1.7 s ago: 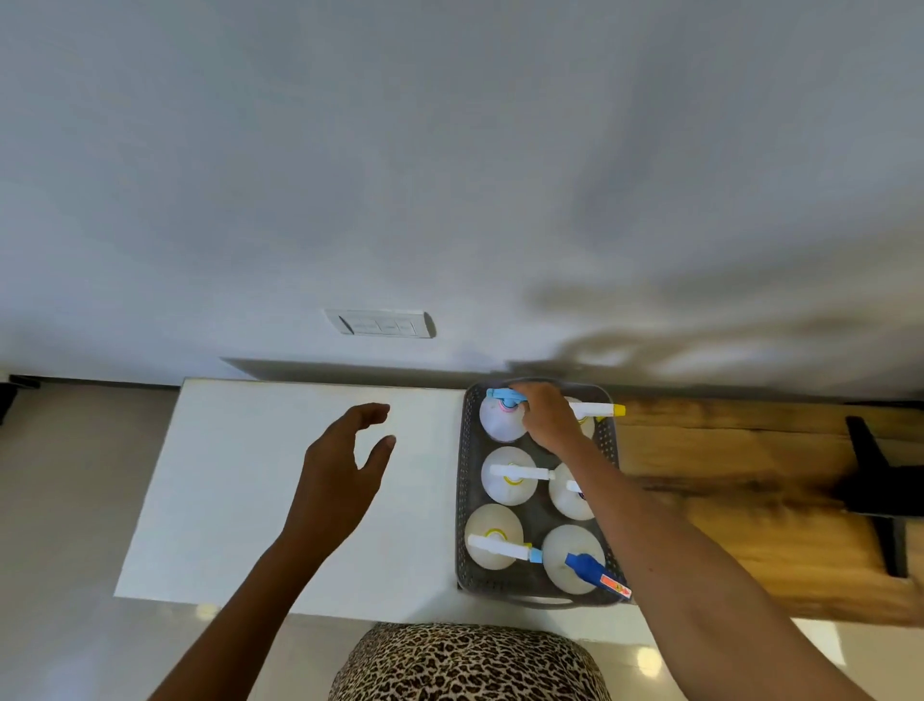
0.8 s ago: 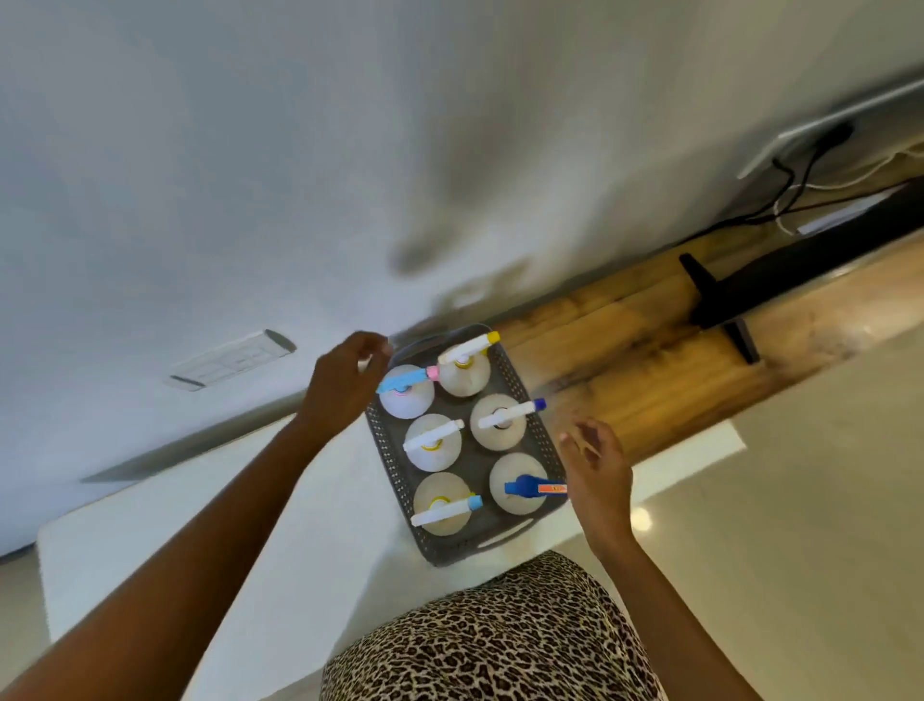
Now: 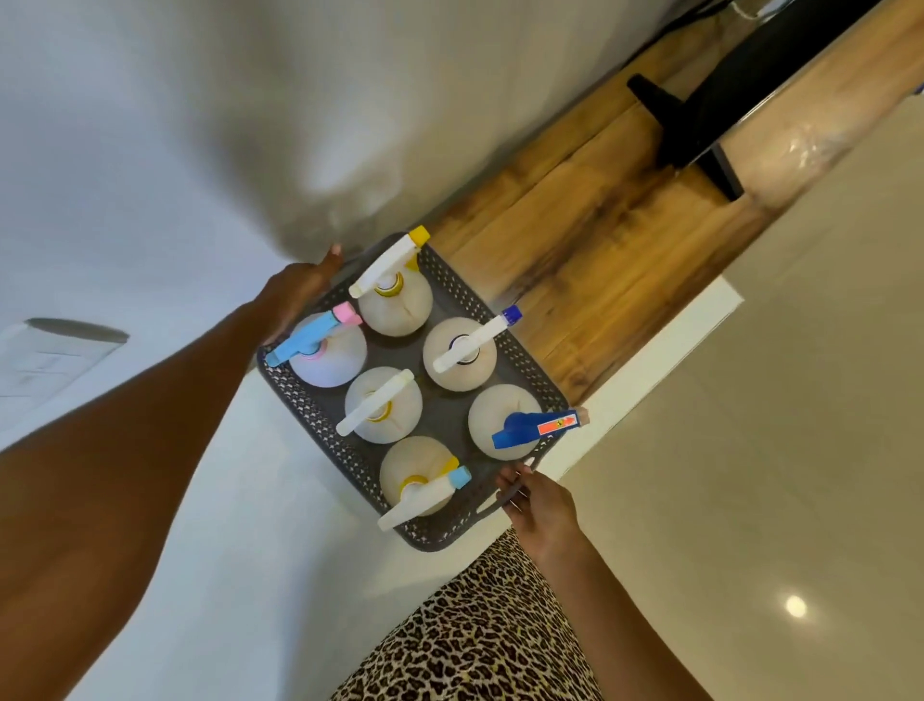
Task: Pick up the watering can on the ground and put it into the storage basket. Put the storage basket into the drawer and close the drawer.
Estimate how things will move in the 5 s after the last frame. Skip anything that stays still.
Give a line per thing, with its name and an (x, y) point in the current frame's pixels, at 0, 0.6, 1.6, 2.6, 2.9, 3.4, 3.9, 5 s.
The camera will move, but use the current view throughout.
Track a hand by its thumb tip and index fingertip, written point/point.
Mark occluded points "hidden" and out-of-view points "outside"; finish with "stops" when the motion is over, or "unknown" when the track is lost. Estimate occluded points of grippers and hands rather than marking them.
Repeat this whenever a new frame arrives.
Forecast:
gray perforated plastic basket: (416, 390) (384, 436) outside (244, 642) (251, 625) (220, 590) stops
spray bottle with light blue and pink nozzle: (325, 345) (249, 470) outside outside outside stops
left hand: (342, 243)/(342, 285) (124, 353)/(239, 413) outside outside outside outside outside outside/(308, 680)
right hand: (518, 471)/(506, 465) (545, 449)/(531, 451) (317, 640)/(316, 628) (286, 609)/(286, 587) (296, 629)/(287, 620) outside (389, 651)/(376, 657) (402, 596)/(369, 604)

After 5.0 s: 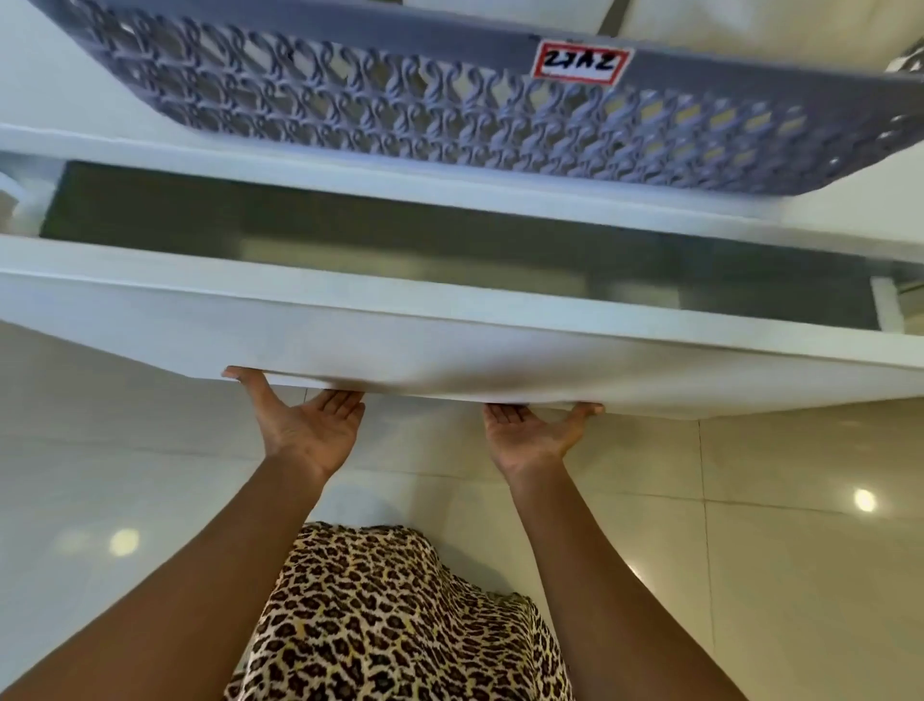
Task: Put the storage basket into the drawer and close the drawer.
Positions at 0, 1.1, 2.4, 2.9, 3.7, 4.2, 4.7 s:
gray perforated plastic basket: (484, 94) (484, 94) (484, 94) (484, 94) (484, 94) (482, 84) (489, 70)
white drawer: (462, 296) (488, 262) (472, 567) (468, 546) (454, 572) stops
left hand: (242, 352)/(345, 390) (387, 535)/(362, 372) outside outside unknown
right hand: (597, 387)/(507, 378) (527, 528)/(592, 401) outside outside unknown

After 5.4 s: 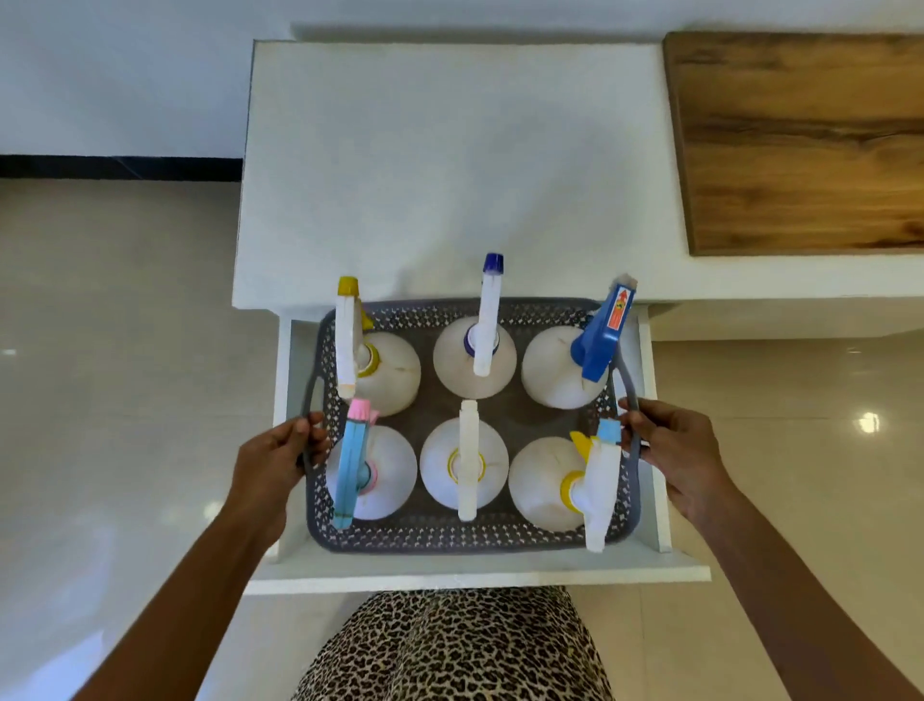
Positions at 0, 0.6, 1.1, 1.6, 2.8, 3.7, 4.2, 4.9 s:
gray perforated plastic basket: (472, 426) (468, 443) (470, 421) (470, 412) (470, 323) (470, 323) (470, 323) hidden
white drawer: (474, 448) (474, 448) (474, 448) (474, 448) (463, 437) (464, 369) (461, 333) (457, 325)
spray bottle with light blue and pink nozzle: (367, 470) (389, 481) (412, 454) (413, 445) (414, 452) (414, 452) hidden hidden
left hand: (305, 421)/(322, 414) (342, 442)/(351, 440) (372, 419)/(385, 422) (376, 404)/(387, 414) (417, 647)/(414, 573) (426, 506)/(415, 438) (437, 398)/(418, 338) (407, 352)/(407, 300)
right hand: (631, 414)/(619, 399) (586, 446)/(582, 438) (569, 421)/(568, 413) (568, 414)/(564, 409) (494, 630)/(510, 573) (491, 485)/(507, 435) (482, 389)/(497, 336) (493, 344)/(506, 293)

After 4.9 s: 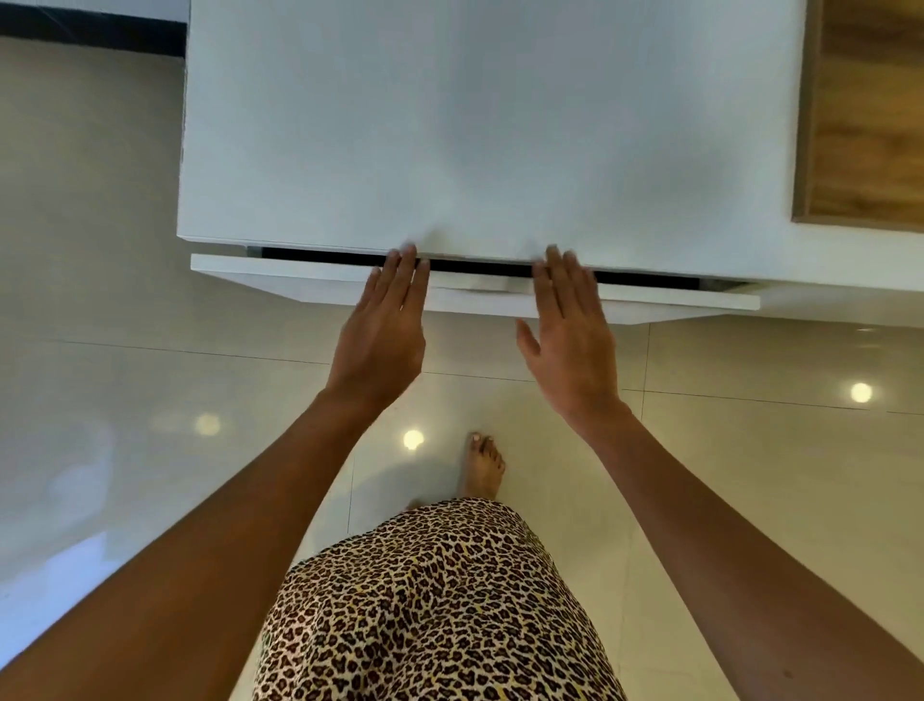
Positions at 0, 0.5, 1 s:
left hand: (409, 317)/(412, 249) (397, 276)/(384, 189) (373, 283)/(387, 223)
right hand: (519, 316)/(545, 252) (542, 296)/(557, 198) (545, 295)/(552, 219)

